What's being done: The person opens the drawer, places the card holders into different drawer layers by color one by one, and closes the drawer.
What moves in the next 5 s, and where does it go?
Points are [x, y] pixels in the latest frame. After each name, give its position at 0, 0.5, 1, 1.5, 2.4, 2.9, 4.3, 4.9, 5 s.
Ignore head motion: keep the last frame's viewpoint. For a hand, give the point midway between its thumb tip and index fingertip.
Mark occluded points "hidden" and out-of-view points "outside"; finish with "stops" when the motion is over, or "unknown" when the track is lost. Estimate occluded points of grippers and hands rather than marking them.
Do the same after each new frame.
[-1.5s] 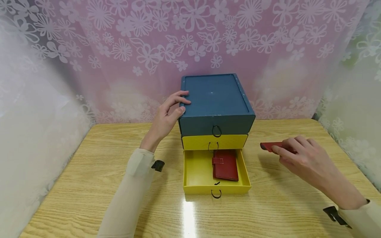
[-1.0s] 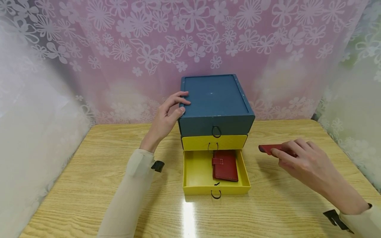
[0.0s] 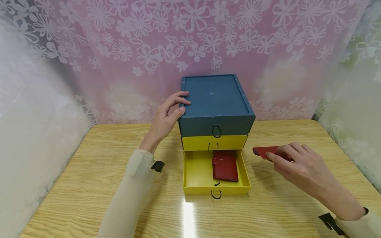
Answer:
red card holder: [268, 152] [264, 154] [261, 154] [258, 154] [252, 157] [245, 158] [220, 162] [214, 163] [213, 163]
right hand: [274, 160] [270, 163] [267, 163] [264, 165] [258, 168] [251, 169] [225, 172] [221, 172] [221, 173]

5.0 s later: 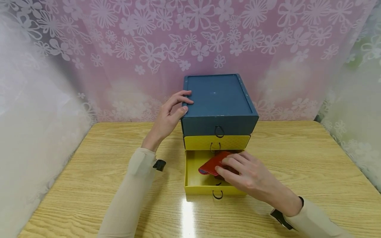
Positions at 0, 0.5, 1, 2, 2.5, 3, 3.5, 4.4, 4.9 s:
red card holder: [215, 163] [212, 165] [205, 169] [202, 168] stops
right hand: [223, 173] [222, 173] [222, 173] [224, 193] [225, 202] [224, 197] [226, 192] [225, 189] [226, 185]

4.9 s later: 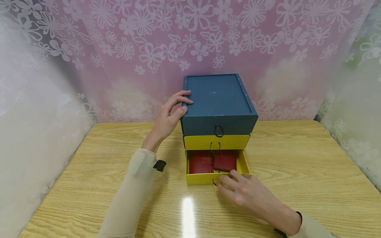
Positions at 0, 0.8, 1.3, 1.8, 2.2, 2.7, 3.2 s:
yellow drawer with black loop handle: [217, 169] [217, 165] [217, 164] [216, 163] [216, 162] [215, 159] [215, 158]
right hand: [225, 185] [219, 181] [216, 176] [215, 172] [215, 172] [217, 171] [223, 164]

